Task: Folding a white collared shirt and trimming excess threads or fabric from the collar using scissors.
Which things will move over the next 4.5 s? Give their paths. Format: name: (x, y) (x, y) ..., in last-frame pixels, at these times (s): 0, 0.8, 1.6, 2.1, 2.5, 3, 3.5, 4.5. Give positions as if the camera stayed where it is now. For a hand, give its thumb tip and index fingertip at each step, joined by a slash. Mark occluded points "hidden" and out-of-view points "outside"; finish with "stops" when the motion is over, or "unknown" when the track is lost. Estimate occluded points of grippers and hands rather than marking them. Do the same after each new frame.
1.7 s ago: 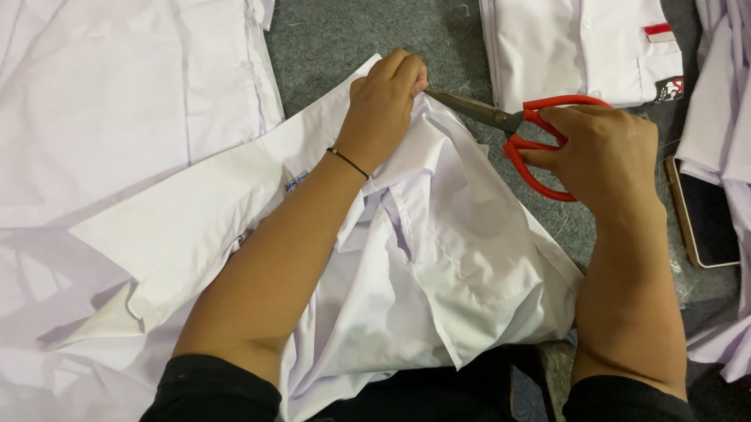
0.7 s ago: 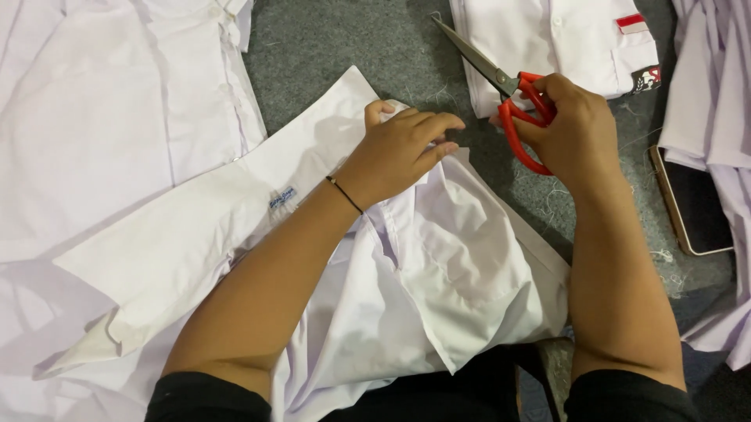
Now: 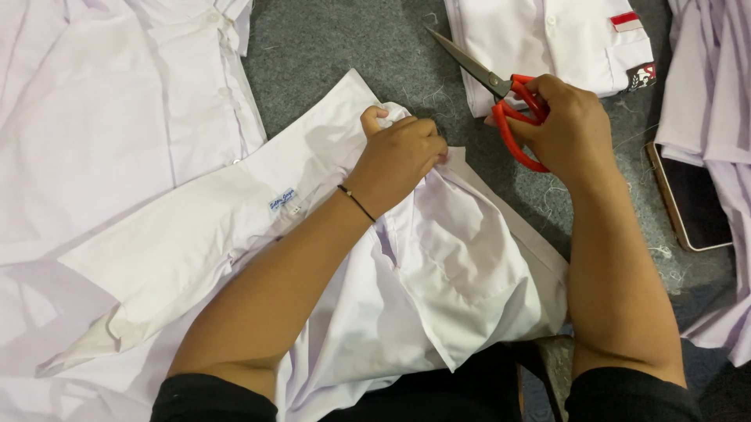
red-handled scissors: (506, 90) (554, 152) (549, 204) (521, 191) (515, 189) (517, 192) (517, 193) (561, 169)
left hand: (431, 148)/(435, 167) (416, 144)/(431, 149) (441, 170)/(434, 131) (434, 172)/(432, 128) (435, 173)/(430, 128) (437, 173)/(431, 128) (436, 173)/(430, 128) (440, 165)/(441, 173)
right hand: (501, 115)/(521, 97) (539, 194)/(586, 171) (532, 248)/(568, 205) (517, 229)/(560, 198) (517, 216)/(547, 198) (524, 220)/(550, 205) (521, 218)/(550, 206) (540, 215)/(592, 184)

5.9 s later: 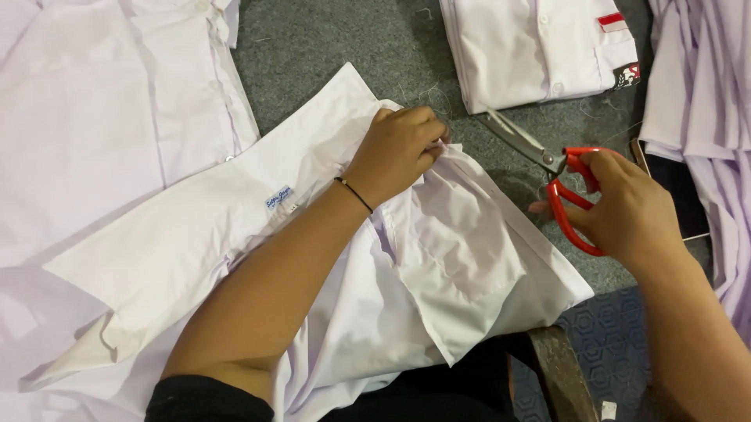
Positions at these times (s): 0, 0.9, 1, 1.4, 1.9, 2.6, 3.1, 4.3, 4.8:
red-handled scissors: (554, 166) (543, 183) (543, 183) (550, 171) (486, 88) (485, 95) (540, 142) (543, 184) (552, 182)
left hand: (436, 146)/(442, 148) (407, 149)/(429, 147) (410, 148)/(429, 145) (417, 141)/(439, 139) (444, 144)/(439, 140) (425, 143)/(436, 145) (434, 142)/(443, 141) (429, 154)/(451, 143) (433, 145)/(444, 144)
right hand: (539, 205)/(577, 172) (545, 210)/(565, 181) (546, 211)/(566, 182) (537, 201)/(573, 192) (466, 115)/(496, 113) (461, 116)/(490, 113) (522, 170)/(547, 149) (535, 215)/(569, 202) (551, 207)/(570, 181)

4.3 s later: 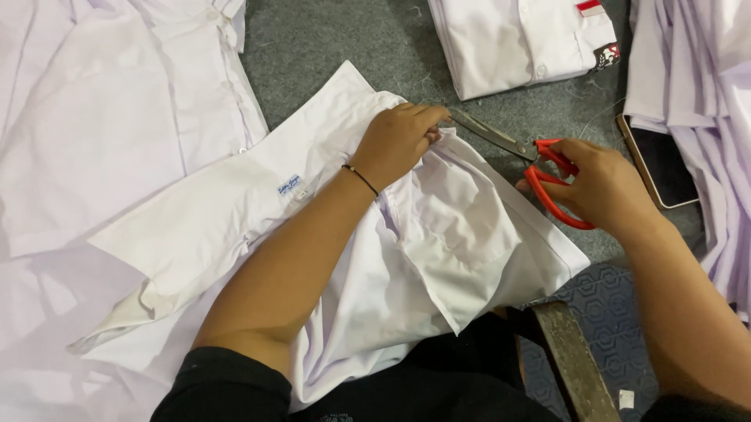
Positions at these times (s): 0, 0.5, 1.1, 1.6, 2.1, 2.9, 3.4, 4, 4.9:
red-handled scissors: (530, 156) (539, 153) (542, 159) (537, 155) (513, 135) (539, 129) (541, 157) (530, 167) (529, 158)
left hand: (423, 135)/(443, 124) (426, 126)/(436, 124) (435, 139)/(441, 131) (432, 129)/(438, 141) (426, 129)/(430, 135) (433, 133)/(435, 121) (439, 135)/(439, 128) (428, 125)/(436, 130) (433, 117)/(437, 128)
right hand: (525, 184)/(556, 171) (539, 176)/(555, 151) (538, 183)/(557, 156) (535, 182)/(553, 153) (495, 162)/(524, 158) (525, 167)/(540, 146) (537, 186)/(557, 154) (533, 190)/(550, 161) (535, 178)/(560, 163)

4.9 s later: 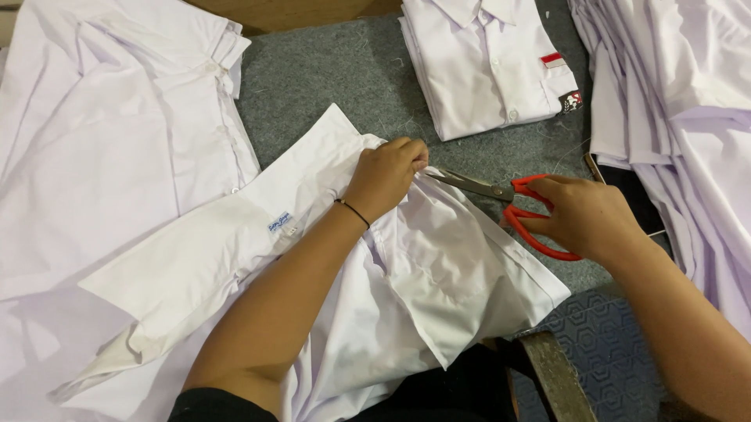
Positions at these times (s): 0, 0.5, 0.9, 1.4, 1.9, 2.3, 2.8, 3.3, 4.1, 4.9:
red-handled scissors: (506, 195) (498, 187) (493, 190) (492, 191) (492, 192) (493, 193) (496, 190) (508, 184) (490, 187) (490, 186)
left hand: (416, 158)/(420, 167) (405, 156)/(416, 164) (403, 153)/(410, 161) (405, 154)/(409, 161) (402, 155)/(408, 161) (396, 158)/(407, 163) (403, 157)/(410, 160) (417, 169)/(417, 170) (409, 153)/(404, 163) (404, 153)/(404, 160)
right hand: (512, 214)/(534, 200) (501, 204)/(539, 200) (493, 213)/(524, 200) (496, 209)/(518, 194) (497, 211)/(527, 201) (498, 213)/(526, 199) (498, 208)/(525, 195) (499, 217)/(527, 184) (492, 207)/(516, 194) (492, 207)/(531, 199)

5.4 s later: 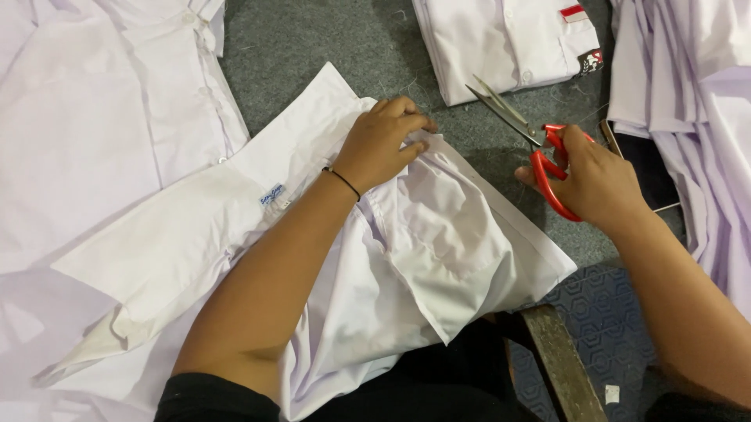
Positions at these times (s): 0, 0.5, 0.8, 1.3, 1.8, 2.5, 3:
red-handled scissors: (537, 140) (526, 152) stops
left hand: (427, 144)/(433, 133) (418, 124)/(414, 123) (426, 111)/(430, 116) (481, 211)/(499, 178) (471, 200)/(477, 187) (470, 170)/(463, 164) (462, 174)/(458, 178)
right hand: (519, 171)/(567, 164) (534, 185)/(560, 154) (501, 200)/(502, 169) (509, 218)/(501, 212) (507, 207)/(496, 206) (503, 190)/(494, 187) (491, 188)/(490, 194)

